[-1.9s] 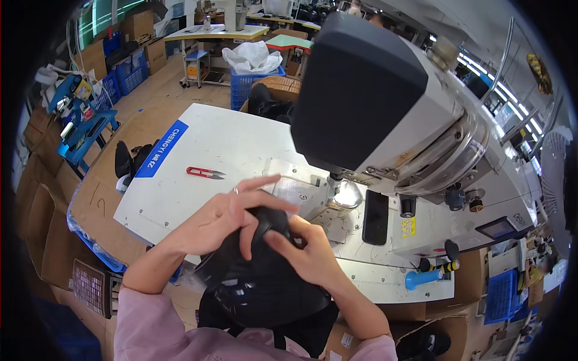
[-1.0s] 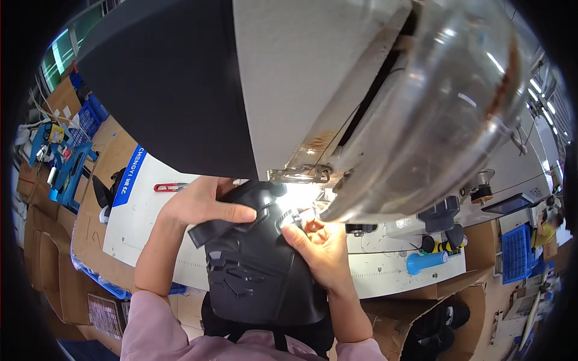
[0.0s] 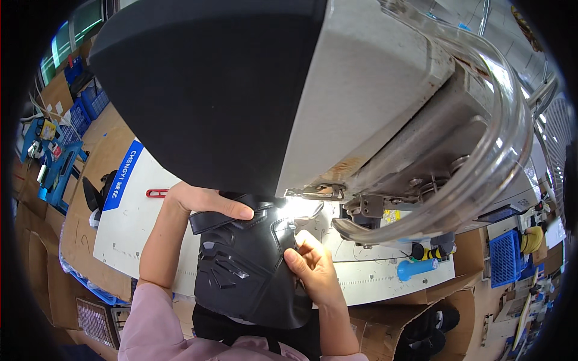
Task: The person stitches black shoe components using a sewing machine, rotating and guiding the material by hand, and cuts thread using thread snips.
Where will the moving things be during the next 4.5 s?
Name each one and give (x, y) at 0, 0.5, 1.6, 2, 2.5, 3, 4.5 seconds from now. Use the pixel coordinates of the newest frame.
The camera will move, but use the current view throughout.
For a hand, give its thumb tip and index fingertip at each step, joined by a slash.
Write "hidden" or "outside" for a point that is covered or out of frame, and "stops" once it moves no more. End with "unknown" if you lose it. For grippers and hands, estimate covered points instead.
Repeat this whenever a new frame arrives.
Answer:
black shoe upper: (248, 262) (259, 255) (262, 250) (255, 245) (252, 241) (246, 239) (271, 244)
red thread snips: (158, 193) (158, 193) (158, 193) (132, 203) (126, 206) stops
left hand: (251, 218)/(252, 186) (254, 203)/(253, 177) (204, 181)/(211, 175) (150, 226)/(144, 200) (241, 260)/(219, 210) (218, 216)/(229, 196) (264, 281)/(255, 264)
right hand: (286, 252)/(286, 247) (291, 239)/(295, 225) (301, 233)/(308, 230) (288, 230)/(303, 241) (283, 243)/(285, 234) (274, 235)/(284, 249) (304, 240)/(309, 228)

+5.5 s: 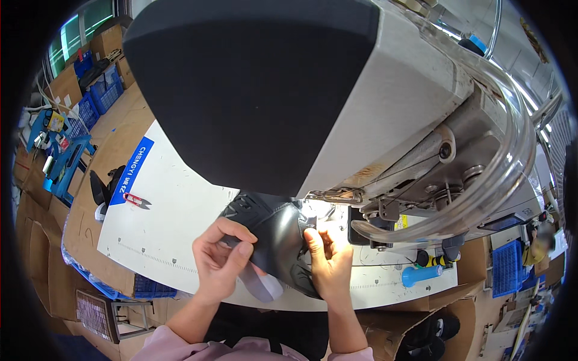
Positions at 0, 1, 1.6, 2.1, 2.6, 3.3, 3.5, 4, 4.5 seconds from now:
black shoe upper: (274, 239) (248, 232) (246, 232) (272, 242) (280, 256) (280, 258) (280, 257) (268, 252) (274, 261)
left hand: (246, 243)/(248, 239) (244, 189)/(252, 177) (241, 175)/(243, 162) (258, 226)/(241, 194) (289, 224)/(271, 219) (281, 210)/(266, 193) (283, 204)/(270, 182) (281, 198)/(276, 193) (290, 226)/(273, 227)
right hand: (309, 235)/(308, 237) (278, 233)/(278, 233) (276, 236)/(279, 227) (304, 239)/(306, 232) (299, 241)/(293, 242) (301, 237)/(301, 241) (305, 234)/(304, 238) (290, 241)/(294, 236) (302, 267)/(278, 268)

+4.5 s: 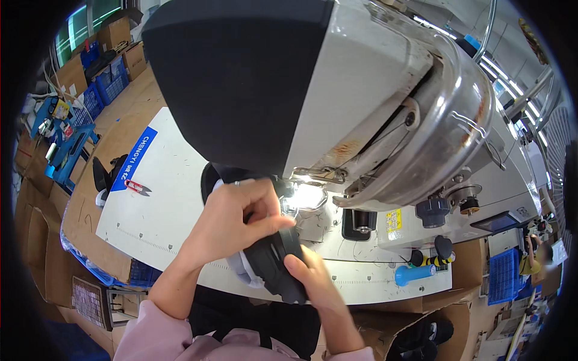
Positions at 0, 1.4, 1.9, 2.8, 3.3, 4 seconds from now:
black shoe upper: (266, 248) (283, 243) (273, 233) (268, 232) (262, 226) (266, 224)
left hand: (283, 213)/(267, 214) (279, 198)/(271, 178) (271, 178)/(275, 168) (275, 165)/(278, 161) (269, 166)/(273, 165) (259, 200)/(268, 188)
right hand: (294, 256)/(272, 257) (298, 246)/(291, 246) (288, 239)/(282, 245) (286, 224)/(271, 242) (285, 221)/(262, 240) (295, 225)/(268, 236)

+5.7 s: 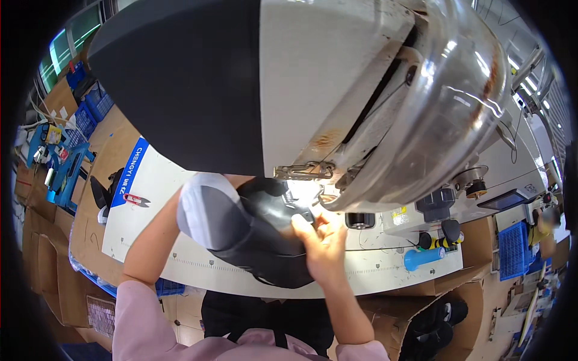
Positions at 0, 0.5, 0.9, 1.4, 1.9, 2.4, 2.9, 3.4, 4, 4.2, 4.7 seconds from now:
black shoe upper: (257, 230) (247, 230) (245, 237) (249, 232) (249, 232) (250, 234) (248, 233) (251, 234) (244, 230) stops
left hand: (261, 139)/(251, 139) (176, 193)/(170, 180) (264, 203)/(251, 209) (258, 179)/(258, 170) (256, 174)/(260, 172) (242, 171)/(248, 167) (245, 176)/(251, 175) (247, 179)/(253, 177) (242, 163)/(248, 158) (239, 163)/(245, 158) (249, 156)/(254, 149)
right hand: (294, 220)/(300, 219) (286, 228)/(300, 211) (278, 227)/(295, 211) (282, 230)/(294, 206) (283, 228)/(287, 208) (281, 222)/(286, 204) (282, 226)/(285, 205) (287, 226)/(287, 207) (278, 222)/(284, 210) (278, 220)/(297, 225) (283, 216)/(309, 213)

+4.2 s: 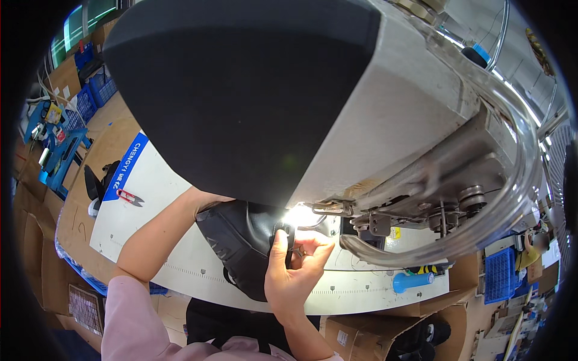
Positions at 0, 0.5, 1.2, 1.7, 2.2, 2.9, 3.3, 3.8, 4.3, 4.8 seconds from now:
black shoe upper: (243, 242) (247, 242) (266, 253) (267, 247) (270, 246) (271, 249) (267, 248) (267, 246) (280, 248) (288, 249)
left hand: (245, 175)/(251, 171) (257, 170)/(263, 164) (255, 244)/(261, 221) (256, 249)/(261, 225) (256, 243)/(262, 219) (257, 236)/(263, 215) (257, 229)/(263, 210) (254, 219)/(261, 203) (265, 237)/(267, 214) (282, 242)/(268, 216)
right hand: (279, 237)/(298, 243) (285, 234)/(311, 233) (275, 267)/(300, 236) (280, 265)/(290, 251) (279, 266)/(287, 231) (285, 257)/(307, 233) (279, 252)/(303, 227) (286, 243)/(306, 220) (299, 245)/(312, 222) (305, 241)/(312, 218)

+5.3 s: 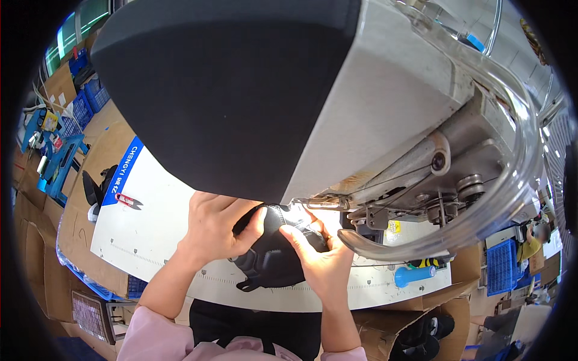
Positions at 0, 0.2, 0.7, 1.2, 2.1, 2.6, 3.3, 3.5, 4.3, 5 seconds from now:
black shoe upper: (271, 246) (266, 245) (257, 231) (256, 230) (256, 229) (250, 225) (259, 231) (263, 229) stops
left hand: (253, 212)/(259, 199) (252, 204)/(257, 195) (297, 266)/(292, 240) (261, 242)/(278, 228) (269, 246)/(283, 234) (278, 265)/(291, 238) (260, 245)/(280, 224) (253, 229)/(274, 217) (253, 222)/(273, 205) (252, 217)/(268, 198)
right hand: (290, 237)/(304, 222) (284, 234)/(300, 217) (331, 212)/(325, 210) (315, 206)/(319, 199) (307, 209)/(307, 199) unknown

